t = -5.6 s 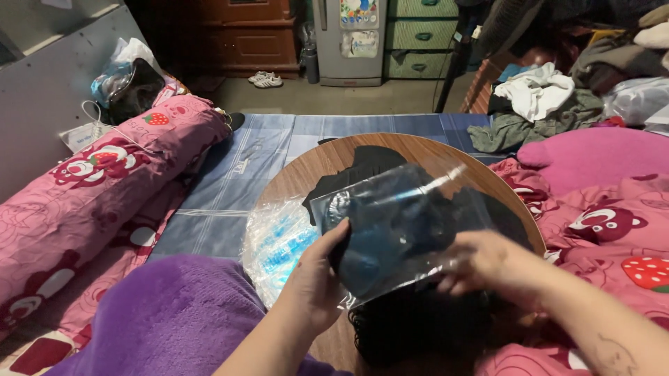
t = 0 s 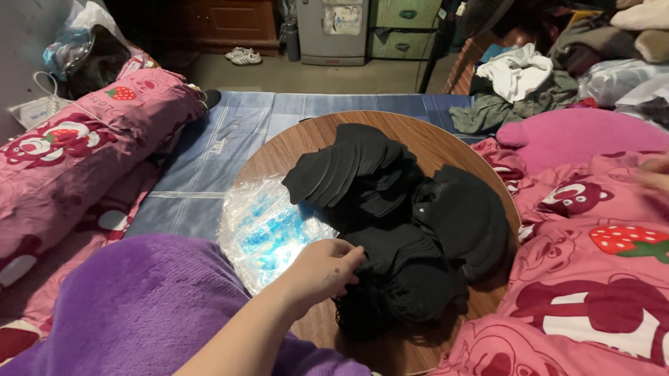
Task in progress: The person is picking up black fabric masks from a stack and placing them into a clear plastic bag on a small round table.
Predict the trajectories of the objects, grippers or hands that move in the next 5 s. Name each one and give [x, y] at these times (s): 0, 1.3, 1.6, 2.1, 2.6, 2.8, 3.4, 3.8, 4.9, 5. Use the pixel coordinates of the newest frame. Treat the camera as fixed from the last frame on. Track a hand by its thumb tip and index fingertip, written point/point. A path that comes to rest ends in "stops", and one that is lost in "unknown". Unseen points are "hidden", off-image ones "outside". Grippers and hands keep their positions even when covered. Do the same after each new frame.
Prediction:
black fabric mask: [462, 217] [452, 222] [453, 214] [466, 215] [469, 184] [447, 164] [346, 216] [376, 234] [346, 226] [347, 226]
left hand: [362, 248]/[365, 261] [352, 245]/[359, 254] [351, 244]/[359, 254] [351, 245]/[360, 253] [350, 241]/[361, 254] [362, 220]/[376, 246] [342, 208]/[361, 214] [385, 239]/[392, 253] [325, 209]/[342, 232] [327, 209]/[345, 231]
right hand: [618, 169]/[653, 189] [462, 206]/[463, 203] [467, 195]/[474, 191] [479, 195]/[493, 199] [498, 166]/[507, 176] [485, 163]/[479, 167] [373, 241]/[378, 244] [390, 226]/[383, 221] [445, 177]/[471, 209] [432, 202]/[452, 221]

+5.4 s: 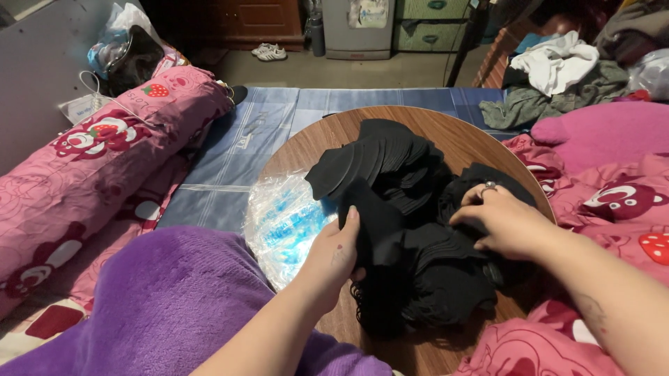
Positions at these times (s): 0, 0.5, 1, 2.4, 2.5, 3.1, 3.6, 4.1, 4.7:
black fabric mask: [483, 214] [483, 214] [483, 214] [483, 214] [483, 214] [477, 214] [485, 220] [437, 247] [427, 244]
left hand: [352, 206]/[367, 231] [353, 206]/[365, 236] [351, 207]/[366, 237] [353, 208]/[369, 234] [352, 207]/[370, 235] [352, 207]/[369, 234] [358, 207]/[374, 237] [396, 214]/[406, 253] [384, 205]/[418, 257]
right hand: [478, 250]/[452, 224] [473, 247]/[464, 226] [490, 266]/[462, 231] [475, 261]/[468, 244] [472, 257]/[468, 245] [470, 244]/[480, 234] [470, 161]/[480, 157] [422, 184]/[424, 190] [419, 185]/[423, 194]

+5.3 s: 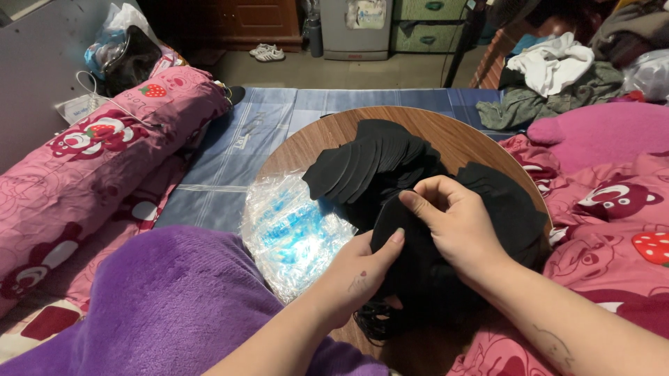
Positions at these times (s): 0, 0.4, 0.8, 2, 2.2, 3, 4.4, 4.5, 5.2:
black fabric mask: [408, 240] [398, 240] [397, 249] [375, 224] stops
black fabric mask: [507, 209] [507, 209] [507, 209] [507, 209] [507, 209] [507, 209] [507, 209] [507, 209] [477, 221]
left hand: [405, 231]/[408, 255] [391, 227]/[394, 249] [388, 222]/[396, 250] [355, 206]/[376, 223] [355, 206]/[374, 224] [354, 204]/[376, 222] [358, 209]/[378, 228] stops
right hand: [404, 194]/[413, 201] [388, 210]/[385, 172] [388, 219]/[373, 199] [487, 256]/[465, 224] [493, 258]/[467, 236] [473, 247]/[479, 238] [473, 235]/[478, 203] [473, 233]/[477, 205] [468, 225]/[478, 211]

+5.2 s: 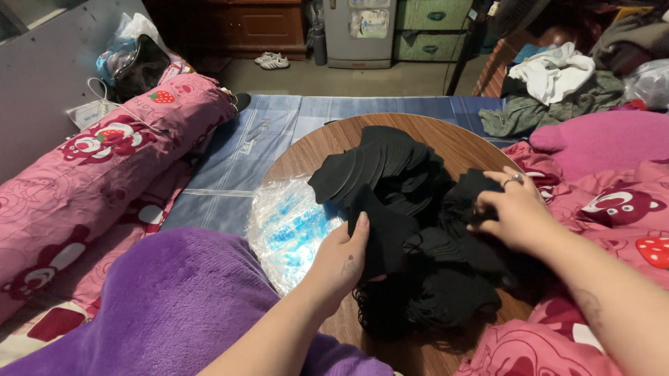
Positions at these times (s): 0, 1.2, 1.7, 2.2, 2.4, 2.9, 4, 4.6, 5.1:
black fabric mask: [481, 217] [394, 231] [395, 233] [389, 234] [391, 237] [396, 236] [375, 222] stops
black fabric mask: hidden [503, 216] [503, 216] [503, 216] [503, 216] [503, 216] [495, 225] [493, 216] [488, 218]
left hand: [364, 211]/[380, 234] [347, 195]/[400, 206] [394, 218]/[404, 225] [392, 220]/[399, 225] [390, 226]/[397, 238] [385, 218]/[393, 247] [355, 208]/[366, 238] [359, 208]/[364, 242] [359, 208]/[362, 243]
right hand: [471, 230]/[481, 217] [404, 202]/[418, 200] [403, 203]/[417, 202] [399, 214]/[392, 194] [399, 219]/[393, 179] [399, 239]/[392, 179] [499, 220]/[515, 196] [503, 178]/[509, 177] [502, 176]/[497, 168]

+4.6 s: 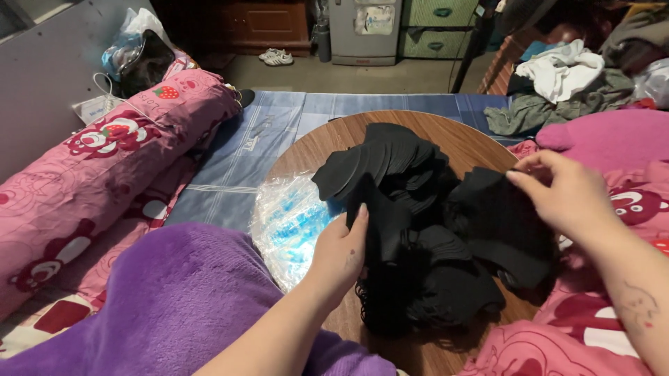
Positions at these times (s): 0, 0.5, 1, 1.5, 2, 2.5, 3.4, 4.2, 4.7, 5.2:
black fabric mask: [382, 218] [383, 219] [382, 219] [392, 224] [390, 218] [350, 196] hidden hidden hidden hidden
black fabric mask: [500, 214] [495, 216] [497, 218] [448, 249] [435, 281] [409, 224] [409, 229] [407, 230] [404, 242] [395, 222]
left hand: [364, 204]/[369, 238] [364, 204]/[367, 239] [364, 204]/[367, 239] [379, 208]/[377, 242] [400, 224]/[385, 256] [349, 204]/[369, 226] [360, 191]/[412, 227] [402, 222]/[413, 230] [407, 223]/[409, 253] [367, 204]/[378, 231]
right hand: [510, 176]/[517, 175] [510, 174]/[504, 166] [500, 183]/[496, 182] [429, 230]/[421, 181] [397, 250]/[405, 189] [409, 212]/[411, 210] [410, 203]/[418, 207] [406, 207]/[408, 169] [396, 224]/[381, 195] [441, 231]/[435, 199]

